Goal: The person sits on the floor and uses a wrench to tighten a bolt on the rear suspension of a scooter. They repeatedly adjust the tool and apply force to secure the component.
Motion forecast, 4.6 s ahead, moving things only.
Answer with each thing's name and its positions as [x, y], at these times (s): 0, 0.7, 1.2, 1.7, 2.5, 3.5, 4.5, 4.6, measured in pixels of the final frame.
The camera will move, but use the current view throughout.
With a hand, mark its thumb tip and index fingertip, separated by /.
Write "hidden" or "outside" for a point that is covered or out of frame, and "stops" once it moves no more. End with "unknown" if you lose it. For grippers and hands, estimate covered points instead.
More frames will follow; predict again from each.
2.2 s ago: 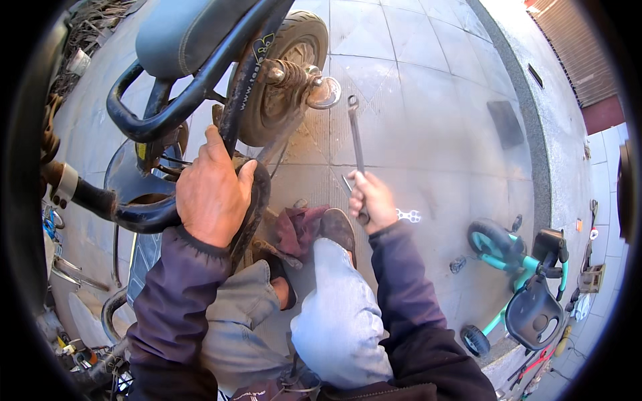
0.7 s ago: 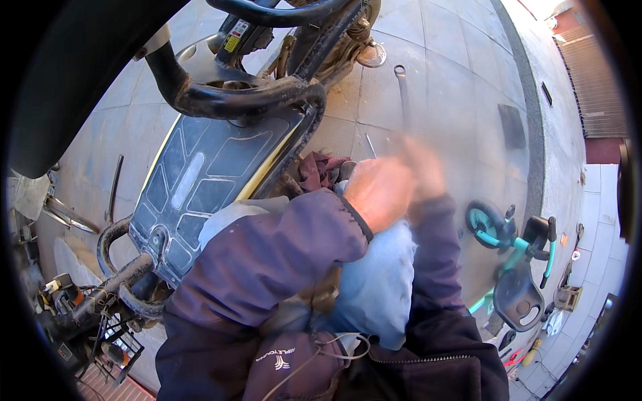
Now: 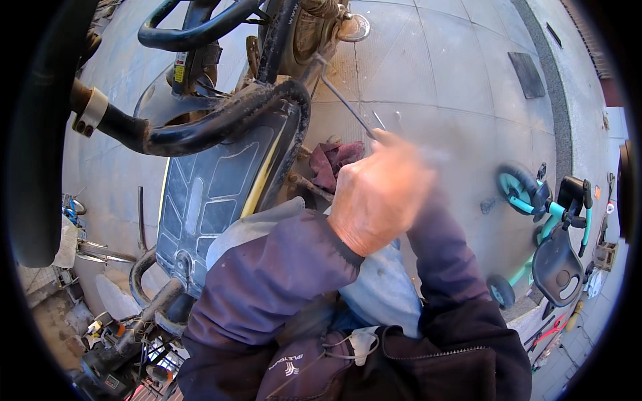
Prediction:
long dark offset ring wrench: [361, 120] [350, 123] [352, 120] [353, 120] [355, 117] [353, 111] [380, 114] [376, 121]
left hand: [428, 175]/[416, 177] [421, 174]/[410, 177] [417, 169]/[408, 174] [412, 169]/[403, 172] [411, 165]/[403, 170] [419, 173]/[411, 175] stops
right hand: [375, 152]/[372, 134] [383, 171]/[377, 127] [384, 164]/[377, 119] [381, 166]/[375, 124] [384, 162]/[376, 120] [382, 141]/[372, 111] [408, 137]/[401, 119] [399, 142]/[391, 123]

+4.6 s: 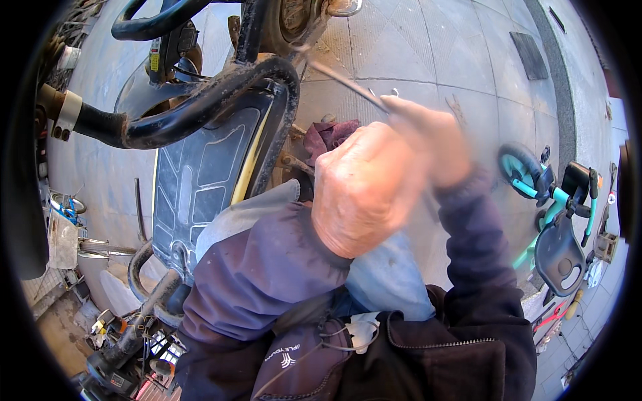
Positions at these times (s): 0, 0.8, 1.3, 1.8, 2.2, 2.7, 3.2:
long dark offset ring wrench: [371, 98] [354, 87] [363, 82] [350, 66] [413, 173] hidden hidden
left hand: [419, 157]/[409, 159] [419, 156]/[410, 158] [419, 156]/[407, 160] [414, 163]/[404, 164] [215, 57]/[215, 59] [243, 77]/[211, 79] [241, 76]/[207, 76]
right hand: [396, 121]/[387, 100] [386, 118]/[377, 89] [376, 92]/[372, 80] [358, 84]/[355, 72] [421, 191]/[421, 184] [422, 210]/[425, 202] [412, 196]/[415, 193]

